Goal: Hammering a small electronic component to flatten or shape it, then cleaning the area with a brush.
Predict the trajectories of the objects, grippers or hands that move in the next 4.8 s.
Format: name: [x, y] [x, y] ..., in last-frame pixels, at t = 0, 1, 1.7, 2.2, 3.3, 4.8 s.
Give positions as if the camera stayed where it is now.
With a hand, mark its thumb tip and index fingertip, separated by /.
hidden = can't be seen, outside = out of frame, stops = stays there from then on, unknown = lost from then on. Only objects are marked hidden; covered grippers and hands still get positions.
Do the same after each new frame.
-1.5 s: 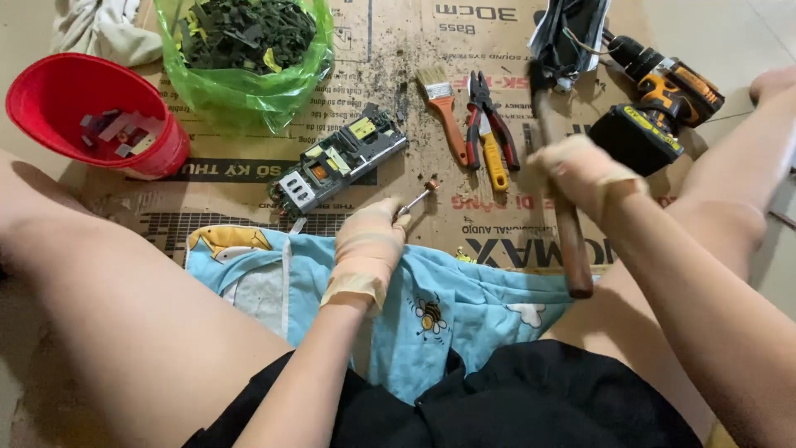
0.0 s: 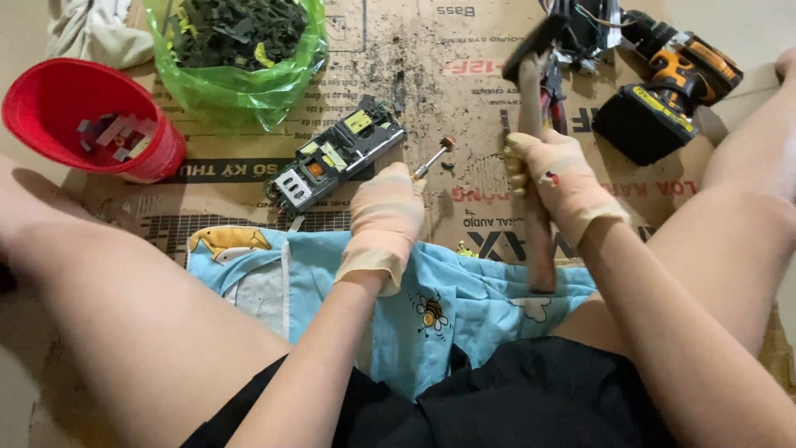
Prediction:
wooden-handled hammer: [532, 131] [529, 108] [486, 100] [567, 71] [479, 175] [495, 104]
small screwdriver: [420, 172] [440, 135] [444, 133] [443, 132] [440, 137] [430, 145]
small copper-wound component: [446, 144] [458, 108] [461, 108] [461, 107] hidden [457, 118]
left hand: [418, 175]/[404, 180] [440, 143]/[426, 154] [439, 146]/[426, 154] [437, 145]/[426, 153] [436, 149]/[427, 157] [414, 162]/[405, 156]
right hand: [507, 139]/[518, 147] [501, 162]/[513, 187] [491, 168]/[488, 181] [546, 103]/[528, 139] [486, 201]/[481, 226] [482, 163]/[494, 183]

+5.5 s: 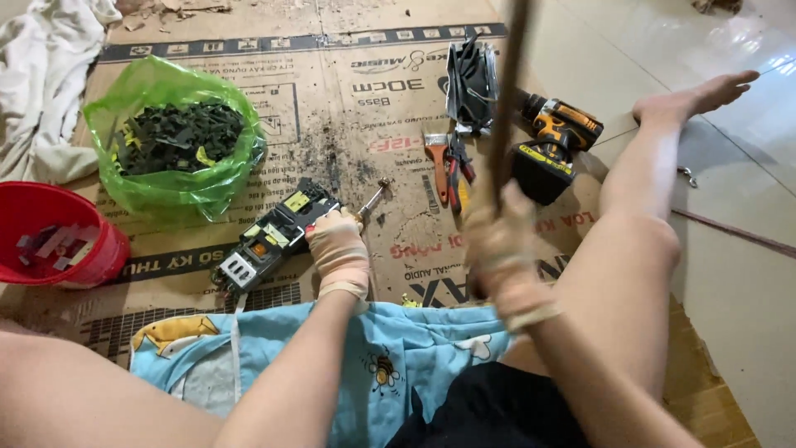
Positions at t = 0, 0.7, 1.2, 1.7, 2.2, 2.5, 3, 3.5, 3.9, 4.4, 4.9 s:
wooden-handled hammer: [505, 124] [471, 135] [448, 138] [452, 145] [454, 176] [419, 182] [415, 196] stops
small screwdriver: [366, 209] [361, 212] [361, 216] [363, 215] [362, 230] [357, 245] [352, 240] hidden hidden hidden hidden
small copper-wound component: [384, 183] [378, 186] [380, 186] [361, 172] [361, 172] [361, 172] [353, 175] [376, 222] [391, 224] [408, 224] [398, 226]
left hand: [355, 227]/[343, 223] [353, 224]/[343, 222] [354, 228]/[344, 216] [346, 223]/[339, 224] [359, 245]/[341, 234] [351, 264]/[336, 246] [343, 245]/[323, 217] [373, 218]/[381, 213] [384, 222]/[390, 208] [402, 237]/[396, 211] [410, 242]/[387, 191]
right hand: [493, 189]/[478, 214] [472, 182]/[464, 214] [449, 175]/[441, 200] [454, 191]/[458, 211] [464, 206]/[493, 217] [418, 186]/[438, 179] [362, 175]/[359, 171] [385, 230]/[389, 227] [391, 244]/[405, 223] [412, 235]/[416, 220] [407, 237]/[411, 218]

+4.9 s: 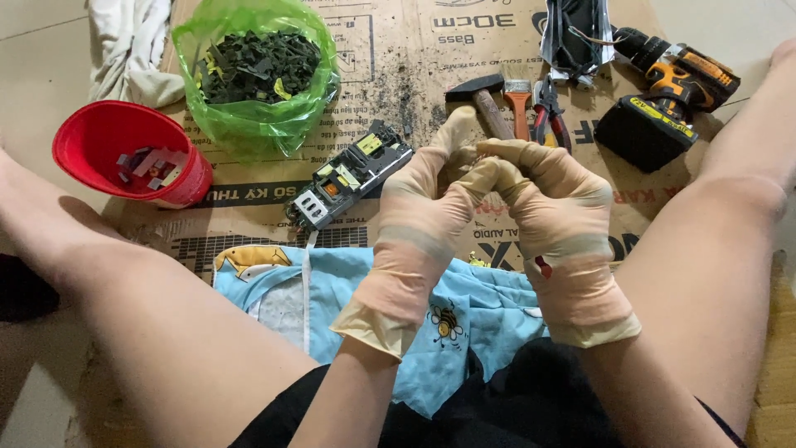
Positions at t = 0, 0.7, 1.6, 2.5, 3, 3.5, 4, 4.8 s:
small copper-wound component: [478, 158] [502, 168] hidden [447, 154] [462, 141] [442, 165] stops
left hand: [492, 176]/[468, 116] [484, 165]/[478, 167] [406, 135]/[406, 129] [372, 131]/[379, 121] [402, 131]/[402, 143] [382, 151]/[380, 145] [346, 191]/[341, 171] [367, 199]/[376, 180]
right hand: [487, 172]/[493, 149] [512, 175]/[522, 157] [426, 116]/[426, 119] [461, 132]/[459, 153] [469, 132]/[480, 132] [470, 157]/[474, 162] [465, 188]/[455, 172] [556, 146]/[565, 144]

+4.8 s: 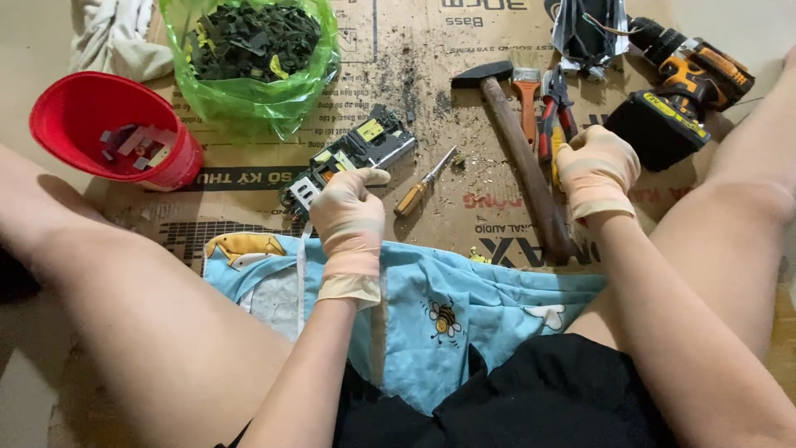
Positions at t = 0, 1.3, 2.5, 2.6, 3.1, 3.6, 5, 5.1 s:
orange-handled paintbrush: [527, 96] [521, 119] [410, 255] [445, 206] [503, 205] [471, 208] [434, 237] [441, 196]
blue cartoon-print cloth: [400, 311] [390, 310] [383, 312] [386, 308] [393, 315] stops
left hand: [371, 194]/[381, 175] [314, 211]/[320, 208] [300, 209]/[299, 200] [306, 213]/[305, 203] [326, 261]/[344, 257] [324, 281]/[341, 278] [376, 302]/[373, 290] [378, 306]/[374, 293]
right hand: [564, 144]/[573, 142] [524, 129]/[510, 126] [389, 256]/[370, 251] [433, 210]/[424, 205] [494, 188]/[488, 182] [449, 206]/[446, 195] [429, 232]/[426, 224] [421, 204]/[419, 193]

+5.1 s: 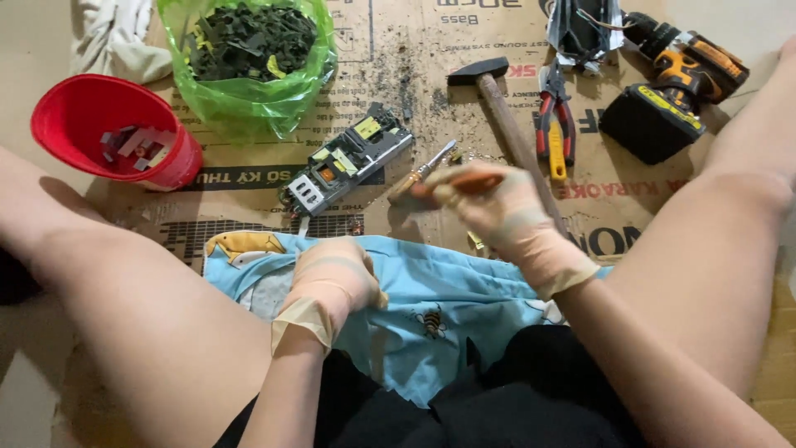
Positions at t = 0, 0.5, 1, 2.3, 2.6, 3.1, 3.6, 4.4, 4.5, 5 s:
orange-handled paintbrush: [442, 189] [486, 217] [524, 237] [452, 161] [388, 164] [449, 154] [422, 173] [328, 199] [348, 184] [481, 105]
blue cartoon-print cloth: [398, 311] [401, 311] [401, 310] [399, 311] [416, 319] [406, 313] stops
power supply circuit board: [347, 161] [347, 161] [347, 161] [347, 161] [347, 161] [345, 152] [340, 137] [247, 107] [253, 106] [288, 158]
left hand: [380, 299]/[377, 287] [374, 308]/[369, 295] [375, 303]/[365, 291] [365, 262]/[364, 256] [349, 309]/[350, 301] [354, 172]/[318, 133] [354, 157]/[322, 128] [284, 143]/[234, 119] [287, 146]/[238, 124] [315, 193]/[272, 165]
right hand: [422, 197]/[420, 187] [468, 205]/[463, 203] [529, 250]/[511, 231] [449, 147]/[448, 146] [383, 154]/[389, 155] [449, 139]/[452, 137] [416, 159]/[419, 163] [350, 174]/[318, 182] [355, 179]/[344, 175] [489, 93]/[497, 91]

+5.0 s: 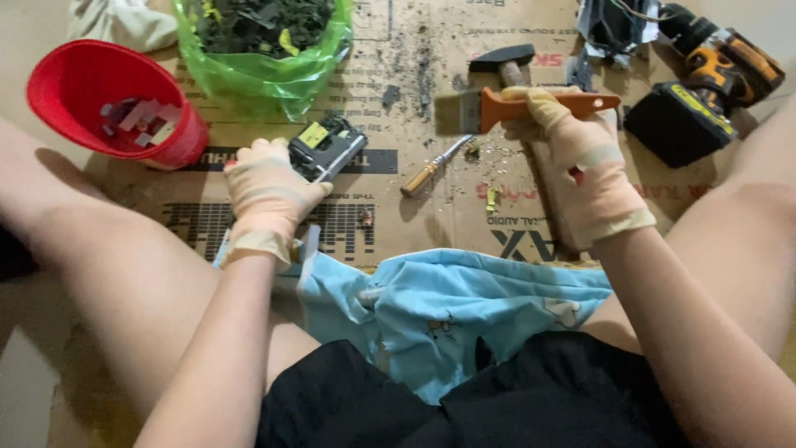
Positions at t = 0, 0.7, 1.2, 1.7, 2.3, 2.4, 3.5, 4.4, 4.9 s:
small screwdriver: [434, 167] [417, 154] [404, 145] [412, 142] [404, 140] [400, 144] [349, 208] [332, 209] [337, 207]
orange-handled paintbrush: [516, 109] [520, 188] [503, 120] [477, 120] [513, 88] [486, 95] [440, 219] [450, 112] [473, 155]
power supply circuit board: [305, 162] [294, 193] stops
left hand: [327, 191]/[282, 159] [402, 166]/[377, 157] [370, 152]/[369, 158] [385, 140]/[382, 156] [375, 149]/[374, 144] [375, 150]/[375, 145] [366, 239]/[355, 223] [337, 223]/[329, 224] [347, 220]/[334, 215]
right hand: [527, 97]/[535, 95] [514, 161]/[517, 168] [506, 109]/[500, 109] [465, 102]/[471, 105] [516, 78]/[510, 79] [494, 81]/[489, 80] [431, 198]/[430, 206] [432, 108]/[444, 104] [470, 145]/[473, 145]

